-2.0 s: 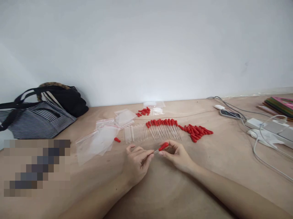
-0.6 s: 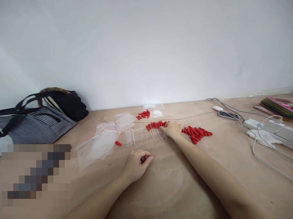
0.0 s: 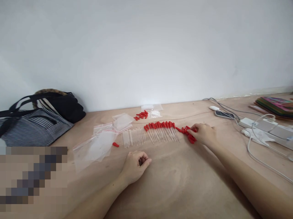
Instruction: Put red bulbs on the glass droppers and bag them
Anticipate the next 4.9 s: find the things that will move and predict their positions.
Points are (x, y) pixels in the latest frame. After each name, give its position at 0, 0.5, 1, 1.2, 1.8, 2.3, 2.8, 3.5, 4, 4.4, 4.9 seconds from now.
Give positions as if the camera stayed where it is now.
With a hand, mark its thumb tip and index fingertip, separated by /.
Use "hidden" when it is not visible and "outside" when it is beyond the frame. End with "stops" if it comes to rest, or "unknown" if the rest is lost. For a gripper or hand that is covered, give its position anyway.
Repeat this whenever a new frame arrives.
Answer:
red rubber bulb: hidden hidden (195, 134) (194, 134) (173, 141) (160, 153) (160, 154) (161, 156) (161, 155) (163, 155) (161, 158)
clear glass dropper tube: hidden hidden hidden hidden (142, 146) (151, 153) (152, 155) (152, 156) stops
left hand: (150, 159)/(147, 165) (139, 149)/(138, 151) (132, 134)/(128, 135) (132, 134)/(128, 135) (141, 148)/(142, 151) (146, 153)/(150, 155) (147, 155)/(152, 155) (147, 156)/(152, 156) (148, 156)/(154, 157) (149, 157)/(153, 158) (151, 159)/(155, 159)
right hand: (188, 130)/(191, 132) (190, 138)/(192, 139) (190, 134)/(191, 135) (189, 133)/(190, 135) (172, 143)/(172, 143) (158, 155)/(157, 155) (159, 156)/(157, 157) (159, 158)/(156, 157) (158, 159)/(156, 157) (160, 158)/(158, 157) (158, 161)/(155, 161)

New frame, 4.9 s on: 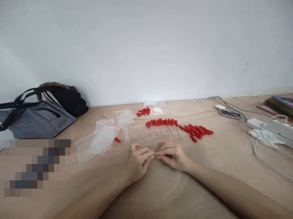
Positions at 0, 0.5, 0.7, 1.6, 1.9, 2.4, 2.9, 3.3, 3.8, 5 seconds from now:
red rubber bulb: (162, 155) (163, 153) (163, 153) (163, 148) (162, 143) (169, 119) (168, 120) hidden hidden hidden
clear glass dropper tube: (154, 155) (155, 153) (155, 153) (155, 151) (155, 150) (169, 132) (171, 132) hidden hidden hidden
left hand: (152, 155)/(156, 156) (151, 153)/(156, 156) (151, 154)/(156, 156) (151, 152)/(155, 154) (153, 153)/(158, 155) (147, 148)/(148, 148) (146, 148)/(146, 150) (123, 135)/(120, 136) (130, 131)/(123, 137) (134, 135)/(133, 139)
right hand: (159, 158)/(156, 158) (160, 157)/(159, 154) (160, 158)/(160, 154) (161, 157)/(157, 145) (159, 150)/(160, 147) (167, 123)/(170, 119) (166, 120)/(169, 119) (192, 134)/(193, 135) (197, 133)/(198, 135) (191, 139)/(194, 142)

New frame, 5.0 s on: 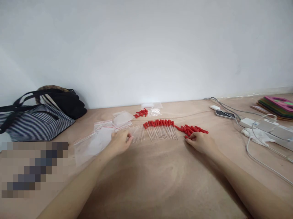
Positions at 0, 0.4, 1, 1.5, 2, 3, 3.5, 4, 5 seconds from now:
red rubber bulb: (187, 137) (166, 145) (161, 150) (160, 151) (162, 151) (161, 153) (160, 140) (169, 120) hidden
clear glass dropper tube: (133, 135) (152, 149) (152, 150) (153, 152) (154, 152) (153, 153) (153, 147) (170, 132) hidden
left hand: (131, 136)/(130, 140) (146, 149)/(149, 150) (144, 150)/(151, 151) (144, 151)/(151, 152) (146, 153)/(152, 153) (149, 154)/(152, 155) (150, 150)/(154, 153) (142, 145)/(143, 145) (120, 136)/(116, 139)
right hand: (188, 139)/(190, 142) (167, 147)/(163, 145) (160, 152)/(158, 152) (161, 152)/(160, 154) (159, 154)/(159, 154) (160, 154)/(156, 154) (157, 153)/(158, 144) (167, 130)/(171, 134) (179, 126)/(183, 130)

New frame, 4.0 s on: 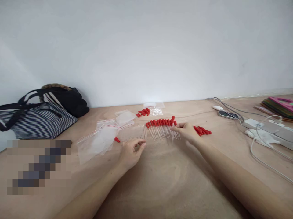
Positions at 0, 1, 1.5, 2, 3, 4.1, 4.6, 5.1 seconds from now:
red rubber bulb: hidden hidden hidden (195, 129) (169, 151) stops
clear glass dropper tube: hidden hidden hidden (120, 138) (158, 151) stops
left hand: (145, 144)/(146, 144) (122, 134)/(118, 138) (124, 133)/(118, 138) (126, 139)/(120, 145) (150, 151)/(154, 152) (153, 152)/(156, 153) stops
right hand: (169, 129)/(174, 133) (181, 126)/(185, 129) (191, 131)/(195, 133) (190, 129)/(192, 130) (167, 153)/(164, 153) (164, 156)/(165, 157) (163, 154)/(164, 154) (162, 156)/(163, 150)

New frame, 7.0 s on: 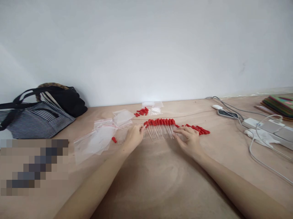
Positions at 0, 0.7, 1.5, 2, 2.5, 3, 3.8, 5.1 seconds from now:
red rubber bulb: hidden hidden (191, 132) (192, 132) (169, 142) (157, 150) (160, 149) (161, 150)
clear glass dropper tube: hidden hidden hidden hidden (149, 143) (149, 149) (150, 149) (152, 151)
left hand: (143, 129)/(145, 132) (147, 127)/(146, 125) (146, 131)/(143, 130) (143, 128)/(141, 129) (142, 144)/(144, 146) (140, 148)/(145, 149) (144, 149)/(147, 151) (149, 151)/(151, 151)
right hand: (175, 135)/(174, 133) (187, 134)/(190, 135) (188, 132)/(190, 133) (190, 133)/(193, 135) (170, 143)/(166, 141) (156, 151)/(154, 150) (156, 152)/(157, 152) (157, 153)/(158, 153)

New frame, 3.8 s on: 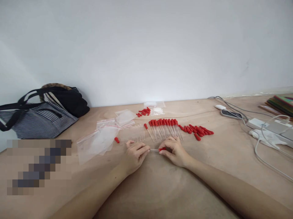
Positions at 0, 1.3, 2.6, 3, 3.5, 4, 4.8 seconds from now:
red rubber bulb: (163, 149) (164, 151) (163, 149) (163, 152) (148, 126) (150, 123) (149, 123)
clear glass dropper tube: (153, 150) (155, 151) (155, 150) (155, 153) (143, 134) (151, 134) (151, 133)
left hand: (147, 149)/(150, 151) (152, 151)/(154, 152) (153, 151)/(154, 152) (155, 153)/(156, 154) (144, 135)/(146, 135) (150, 127)/(151, 126) (145, 125)/(147, 125)
right hand: (159, 152)/(160, 152) (160, 153)/(161, 153) (159, 152)/(160, 151) (158, 156)/(157, 155) (179, 133)/(179, 131) (194, 127)/(195, 129) (194, 136)/(197, 137)

